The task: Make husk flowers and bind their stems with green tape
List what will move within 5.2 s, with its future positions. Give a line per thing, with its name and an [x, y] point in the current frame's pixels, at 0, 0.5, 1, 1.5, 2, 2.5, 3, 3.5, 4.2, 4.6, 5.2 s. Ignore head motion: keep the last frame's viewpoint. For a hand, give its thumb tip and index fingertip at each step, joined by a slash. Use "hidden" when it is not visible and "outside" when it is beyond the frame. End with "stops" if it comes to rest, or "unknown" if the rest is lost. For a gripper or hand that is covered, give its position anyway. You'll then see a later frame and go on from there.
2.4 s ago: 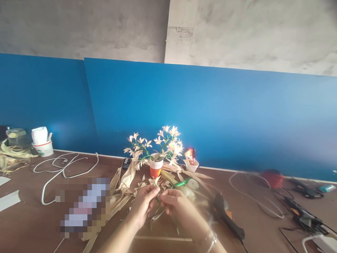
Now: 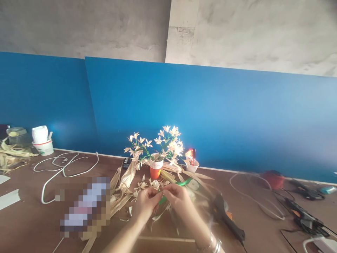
husk flower on a wire stem: [157, 188] [164, 194] stops
left hand: [164, 192]/[159, 199] [169, 201]/[164, 207] [168, 201]/[164, 208] [169, 206]/[164, 208] [167, 205]/[165, 210] [168, 203]/[163, 208] [166, 204]/[163, 208] [167, 206]/[165, 209] [169, 204]/[165, 209] [169, 205]/[168, 207] [169, 202]/[165, 206]
right hand: [165, 192]/[161, 193] [166, 198]/[166, 202] [167, 199]/[170, 205] [168, 201]/[173, 206] [167, 202]/[172, 207] [164, 198]/[171, 205] [165, 198]/[169, 204] [167, 199]/[168, 205] [165, 200]/[170, 205] [167, 199]/[166, 204] [165, 196]/[169, 202]

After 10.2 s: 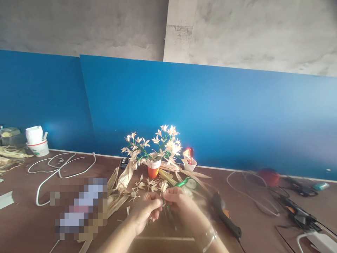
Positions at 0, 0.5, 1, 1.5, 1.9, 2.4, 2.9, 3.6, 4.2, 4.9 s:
left hand: [164, 200]/[160, 205] [165, 202]/[162, 207] [165, 200]/[162, 205] [164, 200]/[163, 205] [167, 199]/[161, 206] [167, 199]/[163, 206] [166, 201]/[162, 206] [165, 203]/[164, 212] [167, 203]/[162, 207] [165, 200]/[163, 204]
right hand: [162, 196]/[169, 202] [163, 197]/[167, 202] [163, 195]/[167, 201] [163, 195]/[168, 201] [163, 195]/[168, 199] [164, 196]/[169, 202] [164, 196]/[169, 202] [165, 202]/[169, 206] [164, 200]/[169, 205] [165, 196]/[166, 199]

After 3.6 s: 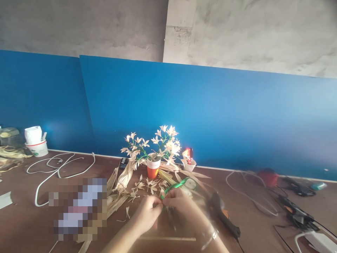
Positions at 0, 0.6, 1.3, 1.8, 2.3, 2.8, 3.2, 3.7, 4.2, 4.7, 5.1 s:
left hand: [165, 203]/[164, 212] [166, 203]/[162, 207] [164, 200]/[163, 204] [165, 203]/[165, 207] [163, 205]/[160, 208] [163, 205]/[162, 208] [165, 200]/[166, 205] [168, 201]/[161, 207] [165, 204]/[163, 209] [164, 205]/[163, 210] [164, 203]/[162, 208]
right hand: [164, 202]/[168, 206] [164, 200]/[169, 205] [164, 196]/[165, 199] [165, 194]/[166, 200] [163, 199]/[166, 202] [161, 198]/[166, 202] [165, 193]/[165, 201] [162, 196]/[166, 202] [161, 197]/[167, 203] [161, 196]/[166, 201] [162, 193]/[165, 200]

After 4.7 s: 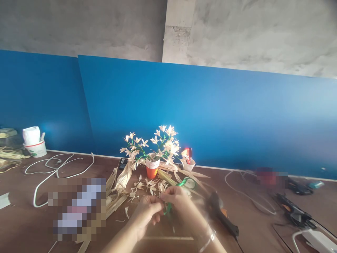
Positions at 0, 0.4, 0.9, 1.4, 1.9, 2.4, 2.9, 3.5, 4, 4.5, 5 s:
green tape strip: [181, 183] [180, 184] [181, 185] [182, 184] [183, 184] [170, 203] [172, 198] [171, 189] [171, 187] [177, 184] [178, 185]
left hand: [164, 205]/[162, 210] [163, 203]/[161, 207] [165, 203]/[162, 208] [166, 201]/[162, 208] [166, 207]/[162, 210] [164, 202]/[158, 208] [166, 198]/[163, 202] [168, 200]/[165, 213] [162, 196]/[167, 201] [163, 198]/[163, 202] [166, 201]/[163, 205]
right hand: [160, 196]/[166, 201] [161, 193]/[164, 200] [163, 196]/[166, 201] [163, 197]/[168, 202] [163, 198]/[168, 204] [170, 193]/[174, 201] [183, 200]/[183, 209] [171, 199]/[170, 205] [168, 198]/[170, 205] [167, 198]/[165, 200] [167, 200]/[165, 202]

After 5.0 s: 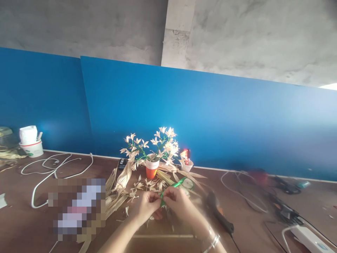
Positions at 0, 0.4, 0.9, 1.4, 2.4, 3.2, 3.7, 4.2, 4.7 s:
green tape strip: [177, 185] [177, 185] [176, 184] [177, 184] [178, 185] [168, 202] [172, 193] [171, 196] [169, 199]
black hot glue gun: [214, 207] [214, 207] [214, 207] [214, 207] [214, 207] [214, 207] [213, 209] [189, 194] [178, 191]
left hand: [165, 200]/[162, 204] [163, 198]/[161, 202] [157, 202]/[159, 200] [162, 202]/[159, 205] [163, 203]/[159, 207] [163, 198]/[159, 205] [162, 196]/[158, 202] [163, 196]/[159, 203] [165, 198]/[162, 205]
right hand: [166, 200]/[165, 201] [165, 198]/[161, 200] [162, 197]/[161, 199] [163, 199]/[162, 202] [164, 200]/[163, 201] [172, 188]/[171, 195] [224, 221]/[220, 212] [184, 200]/[182, 201] [167, 200]/[171, 202]

